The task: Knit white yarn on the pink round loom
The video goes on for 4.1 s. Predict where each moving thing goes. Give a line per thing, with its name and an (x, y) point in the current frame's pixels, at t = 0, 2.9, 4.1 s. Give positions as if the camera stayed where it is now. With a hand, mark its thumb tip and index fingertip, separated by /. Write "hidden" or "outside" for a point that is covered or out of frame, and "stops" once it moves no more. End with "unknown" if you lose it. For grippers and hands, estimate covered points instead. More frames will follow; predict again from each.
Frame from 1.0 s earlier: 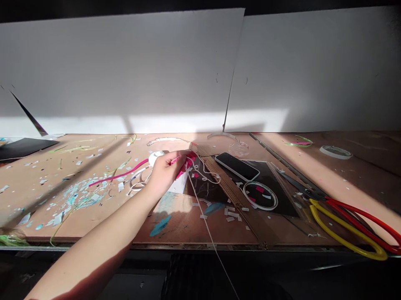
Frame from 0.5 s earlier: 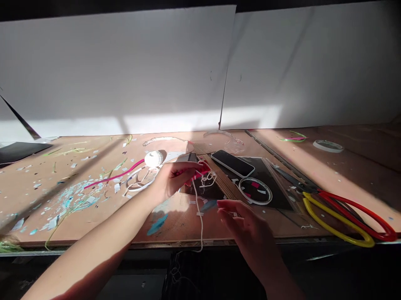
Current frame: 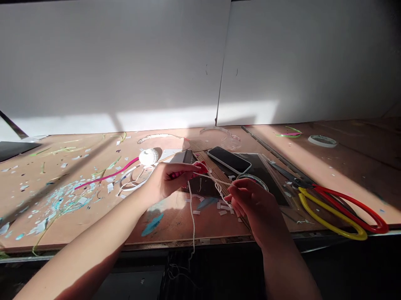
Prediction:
white yarn strand: (216, 185) (207, 204) (200, 200)
left hand: (193, 174)/(200, 172) (198, 185)/(208, 175) (200, 194)/(203, 197)

